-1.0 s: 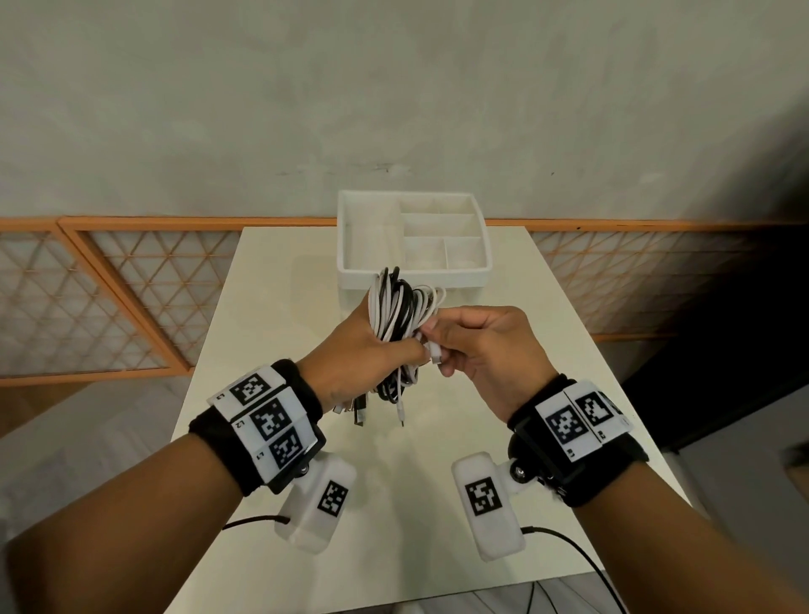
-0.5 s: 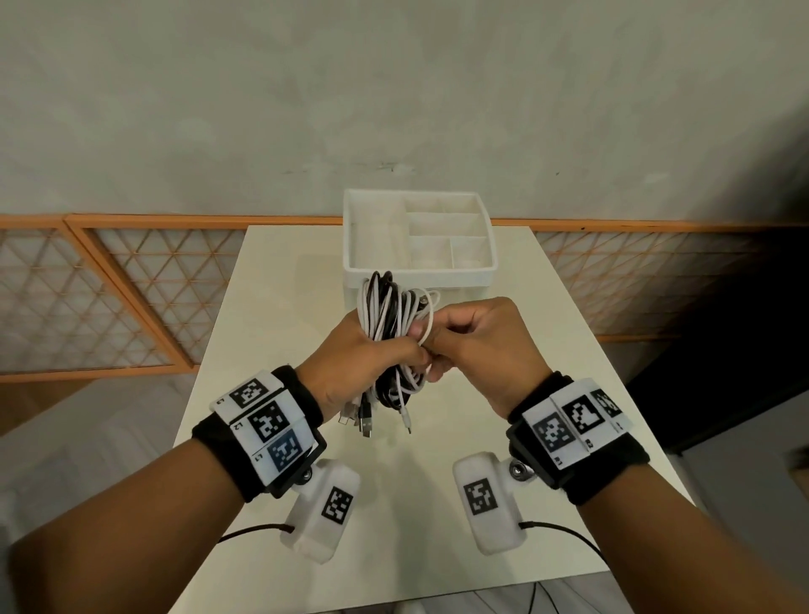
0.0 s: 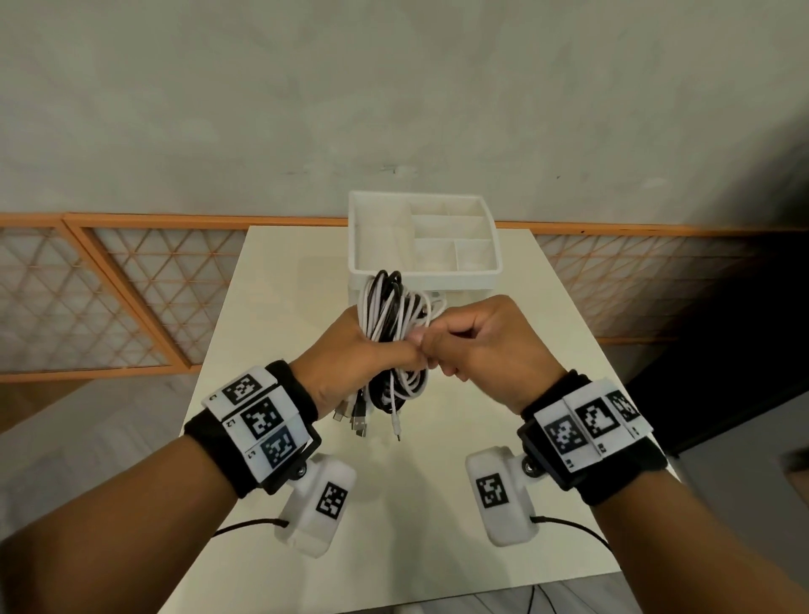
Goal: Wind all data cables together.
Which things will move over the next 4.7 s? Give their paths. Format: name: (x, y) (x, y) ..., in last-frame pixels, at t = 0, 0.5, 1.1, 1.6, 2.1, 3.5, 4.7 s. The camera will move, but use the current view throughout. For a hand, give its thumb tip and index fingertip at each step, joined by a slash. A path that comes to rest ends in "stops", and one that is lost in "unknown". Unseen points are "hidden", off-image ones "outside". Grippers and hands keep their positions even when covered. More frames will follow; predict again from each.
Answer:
bundle of black and white data cables: (391, 342) (362, 331) (361, 335) (431, 312) (440, 304) (460, 336) (444, 344)
left hand: (425, 358)/(432, 353) (389, 332)/(384, 347) (389, 337)/(401, 319) (454, 315)/(472, 288) (457, 298)/(462, 295) (491, 307)/(449, 297) (453, 347)/(436, 316)
right hand: (416, 329)/(419, 354) (387, 317)/(378, 343) (381, 322)/(398, 314) (449, 285)/(459, 266) (427, 335)/(438, 253) (437, 366)/(445, 329) (424, 370)/(431, 322)

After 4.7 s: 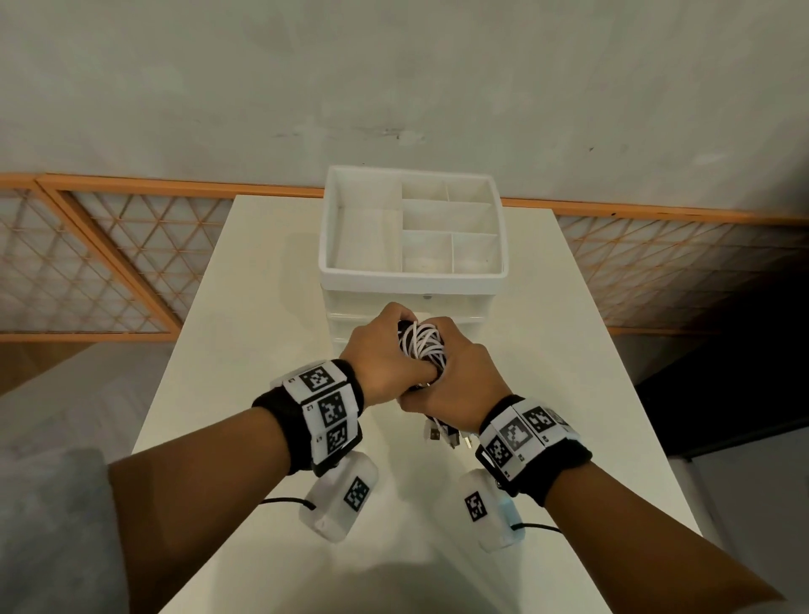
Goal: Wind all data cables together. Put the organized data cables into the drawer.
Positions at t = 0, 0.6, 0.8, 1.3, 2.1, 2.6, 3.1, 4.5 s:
bundle of black and white data cables: (427, 365) (418, 369) (423, 365) (453, 370) (478, 351) (409, 315) (407, 362) (431, 359)
clear plastic drawer: (354, 333) (354, 333) (354, 333) (354, 333) (394, 349) (389, 369) (398, 360) (398, 360)
left hand: (436, 370)/(420, 328) (421, 370)/(422, 331) (426, 366)/(423, 338) (429, 353)/(415, 339) (426, 383)/(420, 386) (390, 415)/(383, 383) (386, 363)/(400, 334) (408, 362)/(406, 329)
right hand: (400, 397)/(414, 335) (390, 402)/(396, 322) (388, 392)/(399, 337) (427, 392)/(439, 353) (456, 375)/(464, 340) (393, 349)/(395, 300) (389, 389)/(385, 357) (400, 433)/(420, 382)

